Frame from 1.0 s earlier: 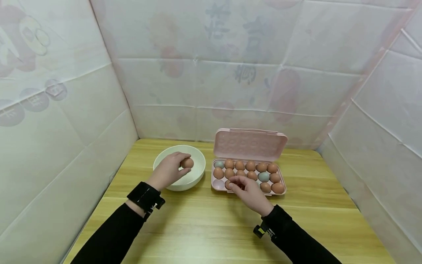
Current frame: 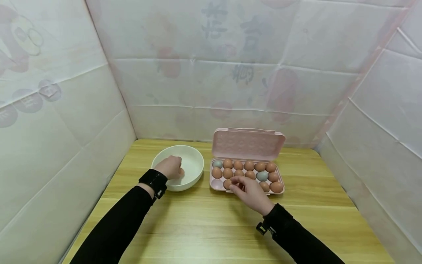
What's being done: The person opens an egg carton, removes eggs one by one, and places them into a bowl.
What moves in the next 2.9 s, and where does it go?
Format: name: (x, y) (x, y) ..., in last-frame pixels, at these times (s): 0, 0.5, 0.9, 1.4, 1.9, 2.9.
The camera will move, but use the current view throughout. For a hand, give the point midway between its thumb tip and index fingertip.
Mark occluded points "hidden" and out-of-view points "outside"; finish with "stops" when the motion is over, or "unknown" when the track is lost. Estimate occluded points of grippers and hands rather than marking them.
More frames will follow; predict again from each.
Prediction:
left hand: (175, 171) (175, 170) (174, 170) (186, 173) (198, 199) (199, 201)
right hand: (227, 187) (224, 185) (225, 185) (226, 180) (213, 173) (213, 171)

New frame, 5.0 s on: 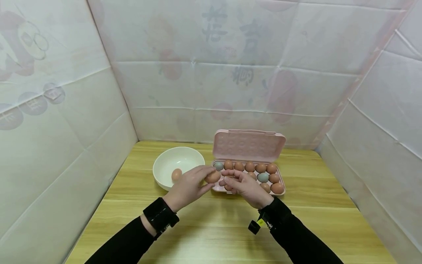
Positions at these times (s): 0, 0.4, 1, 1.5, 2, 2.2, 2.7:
brown egg: (213, 177) (186, 165) (171, 163) (175, 166) (176, 168) (176, 168) hidden
left hand: (212, 179) (183, 166) (167, 165) (169, 168) (169, 171) (168, 171) (174, 164)
right hand: (222, 178) (225, 183) (225, 188) (225, 187) (226, 188) (226, 188) (227, 181)

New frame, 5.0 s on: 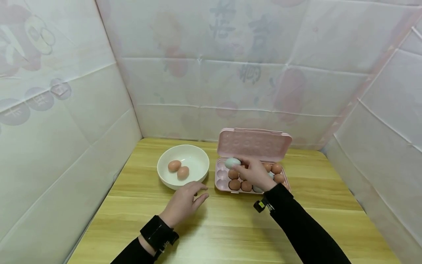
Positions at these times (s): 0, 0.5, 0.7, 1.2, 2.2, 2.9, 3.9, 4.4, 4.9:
pale blue-green egg: (232, 163) (226, 177) (225, 180) (225, 183) (194, 167) (196, 174) (195, 176) hidden hidden
left hand: (205, 194) (219, 182) (222, 184) (224, 185) (190, 168) (192, 176) (189, 178) (199, 171) (213, 180)
right hand: (229, 163) (227, 177) (225, 180) (225, 183) (238, 188) (231, 185) (230, 183) (229, 183) (234, 181)

